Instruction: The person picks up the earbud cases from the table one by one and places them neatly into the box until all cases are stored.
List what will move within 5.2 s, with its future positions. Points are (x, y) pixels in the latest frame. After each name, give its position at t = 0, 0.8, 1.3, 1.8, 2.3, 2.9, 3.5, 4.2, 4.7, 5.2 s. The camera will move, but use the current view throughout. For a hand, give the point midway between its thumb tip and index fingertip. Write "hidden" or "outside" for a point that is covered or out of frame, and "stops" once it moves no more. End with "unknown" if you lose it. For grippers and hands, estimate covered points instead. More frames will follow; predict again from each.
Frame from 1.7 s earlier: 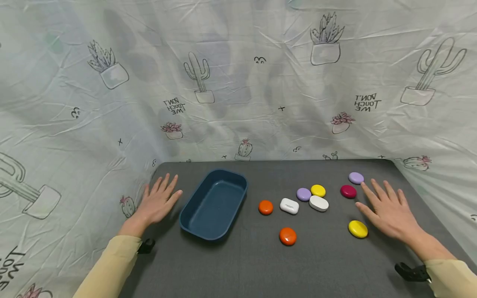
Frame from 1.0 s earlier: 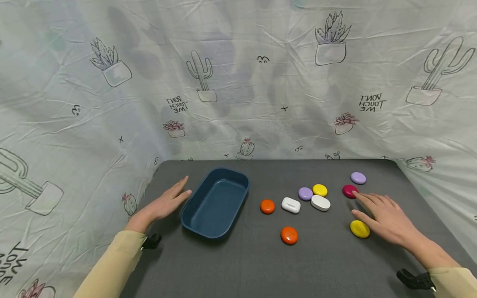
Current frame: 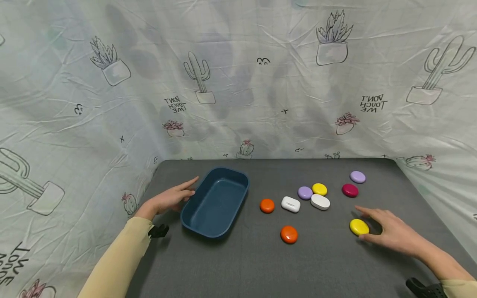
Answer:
dark blue plastic box: (215, 203) (218, 207) (224, 208) (231, 209) stops
round yellow earbud case: (359, 228) (359, 228) (359, 228) (359, 228) (359, 229) (351, 216) (295, 193) (247, 192) (236, 200) (235, 209)
left hand: (192, 185) (194, 193) (199, 197) (205, 198) stops
right hand: (356, 225) (355, 230) (356, 232) (355, 233) (355, 233) (348, 219) (293, 195) (243, 194) (233, 203) (231, 208)

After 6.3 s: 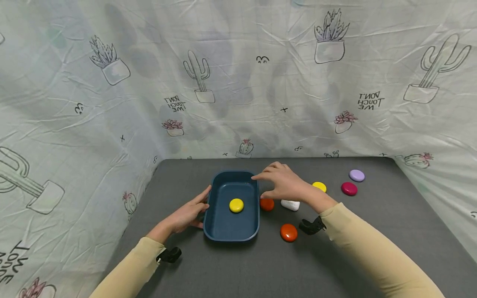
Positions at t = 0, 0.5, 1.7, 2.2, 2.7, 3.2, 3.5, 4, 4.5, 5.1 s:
right hand: (255, 189) (280, 185) (343, 184) (355, 186) (355, 188) (352, 188) stops

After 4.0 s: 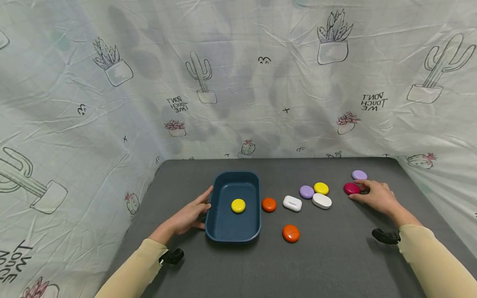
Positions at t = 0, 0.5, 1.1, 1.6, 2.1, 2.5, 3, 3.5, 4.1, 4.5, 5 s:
round crimson earbud case: (352, 189) (352, 190) (351, 189) (329, 181) (298, 177) (277, 179) (251, 182) (232, 190) (223, 202) (224, 208) (224, 208)
right hand: (353, 189) (353, 191) (351, 190) (329, 184) (297, 180) (275, 181) (249, 185) (228, 192) (220, 204) (222, 200) (227, 192)

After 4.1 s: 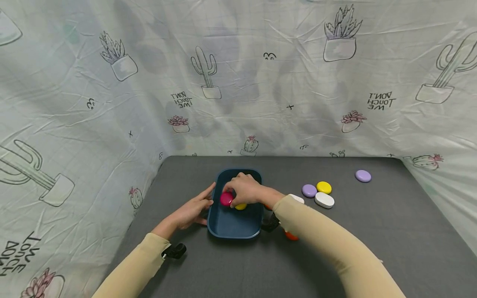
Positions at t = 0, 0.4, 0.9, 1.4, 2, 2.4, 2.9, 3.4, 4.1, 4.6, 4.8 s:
right hand: (224, 201) (225, 197) (231, 189) (254, 186) (303, 190) (331, 186) (361, 178) (374, 170) (370, 174) (368, 178) (367, 178)

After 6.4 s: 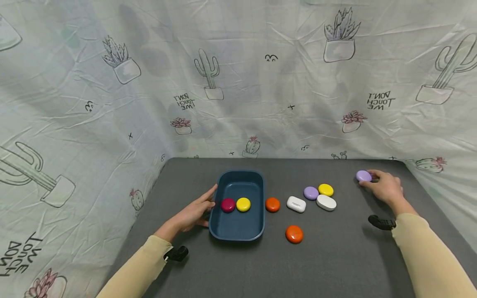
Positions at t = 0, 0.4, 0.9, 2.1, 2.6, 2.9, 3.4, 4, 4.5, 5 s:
round lavender earbud case: (364, 176) (351, 172) (326, 171) (266, 186) (251, 198) (250, 206) (253, 213) (249, 218) stops
right hand: (365, 176) (352, 173) (325, 173) (264, 189) (249, 202) (248, 209) (249, 205) (258, 194) (275, 187) (297, 183)

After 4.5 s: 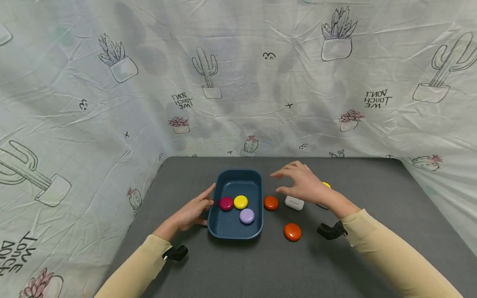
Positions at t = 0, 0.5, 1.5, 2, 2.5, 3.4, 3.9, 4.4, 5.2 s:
oval white earbud case: (324, 202) (324, 202) (324, 202) (323, 203) (324, 206) (329, 213) (319, 202) (282, 194) (240, 208)
right hand: (273, 186) (295, 182) (327, 201) (327, 204) (326, 205) (327, 212) (316, 200) (280, 193) (237, 208)

